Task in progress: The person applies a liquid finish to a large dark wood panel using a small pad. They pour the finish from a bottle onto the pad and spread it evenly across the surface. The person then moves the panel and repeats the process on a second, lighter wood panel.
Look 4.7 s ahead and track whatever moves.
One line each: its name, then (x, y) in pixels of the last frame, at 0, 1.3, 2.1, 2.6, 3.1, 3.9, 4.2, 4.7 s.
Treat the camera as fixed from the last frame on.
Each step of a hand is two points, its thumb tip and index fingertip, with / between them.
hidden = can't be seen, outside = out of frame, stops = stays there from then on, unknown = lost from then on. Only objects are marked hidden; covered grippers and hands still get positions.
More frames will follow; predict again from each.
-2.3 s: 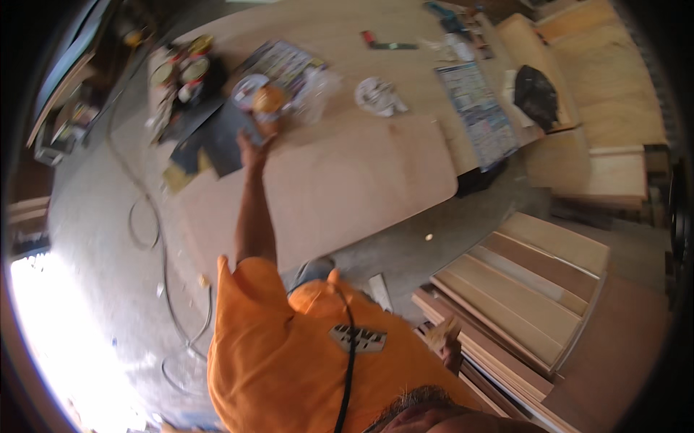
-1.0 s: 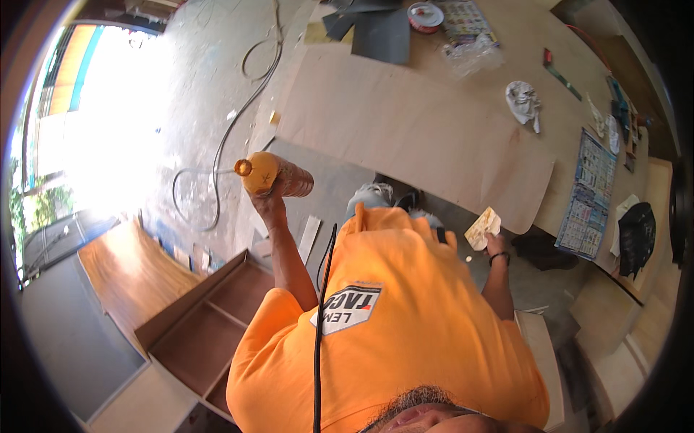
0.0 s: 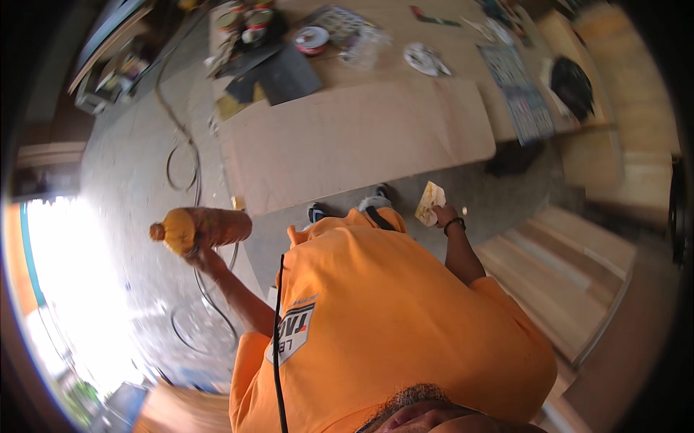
plastic bottle of amber liquid: (204, 228) (200, 186) (195, 170) (191, 169) (189, 168) (185, 169) (183, 169) (214, 147)
small flat stained spreader pad: (430, 204) (429, 220) (428, 223) (428, 220) (427, 221) (431, 222) (430, 223) (436, 225)
left hand: (203, 228)/(184, 225) (208, 171)/(199, 150) (203, 154)/(199, 138) (199, 153)/(197, 138) (194, 153)/(192, 137) (193, 152)/(191, 139) (191, 152)/(189, 139) (226, 135)/(223, 116)
right hand: (434, 206)/(437, 211) (433, 221)/(434, 226) (431, 225)/(434, 231) (430, 222)/(433, 228) (431, 223)/(433, 230) (434, 223)/(437, 231) (433, 224)/(436, 231) (440, 226)/(442, 234)

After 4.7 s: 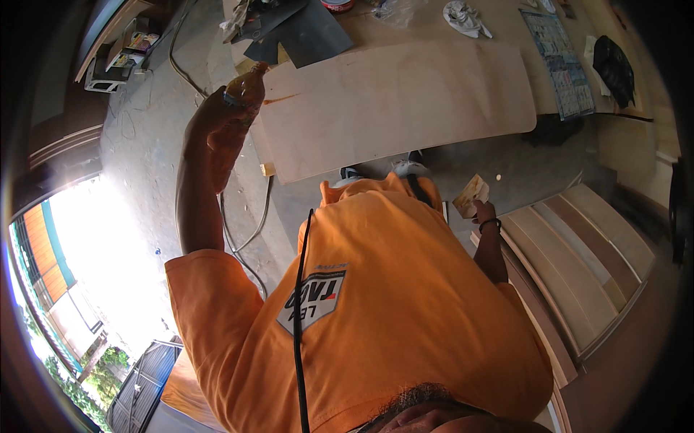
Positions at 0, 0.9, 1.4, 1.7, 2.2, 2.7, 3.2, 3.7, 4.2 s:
plastic bottle of amber liquid: (235, 124) (455, 40) (515, 33) (477, 36) (313, 82) (225, 120) (229, 90) (268, 33) (357, 0)
small flat stained spreader pad: (471, 196) (527, 185) (507, 214) (513, 199) (517, 146) (426, 63) (310, 49) (396, 79) (394, 115)
left hand: (247, 110)/(241, 89) (466, 37)/(461, 17) (527, 32)/(522, 19) (490, 35)/(480, 14) (331, 68)/(322, 43) (232, 115)/(222, 90) (237, 86)/(225, 56) (274, 33)/(256, 19) (368, 7)/outside
right hand: (474, 198)/(475, 205) (531, 188)/(527, 194) (510, 216)/(507, 221) (516, 201)/(513, 207) (521, 151)/(519, 156) (434, 74)/(433, 73) (335, 53)/(326, 43) (407, 89)/(406, 84) (398, 123)/(394, 113)

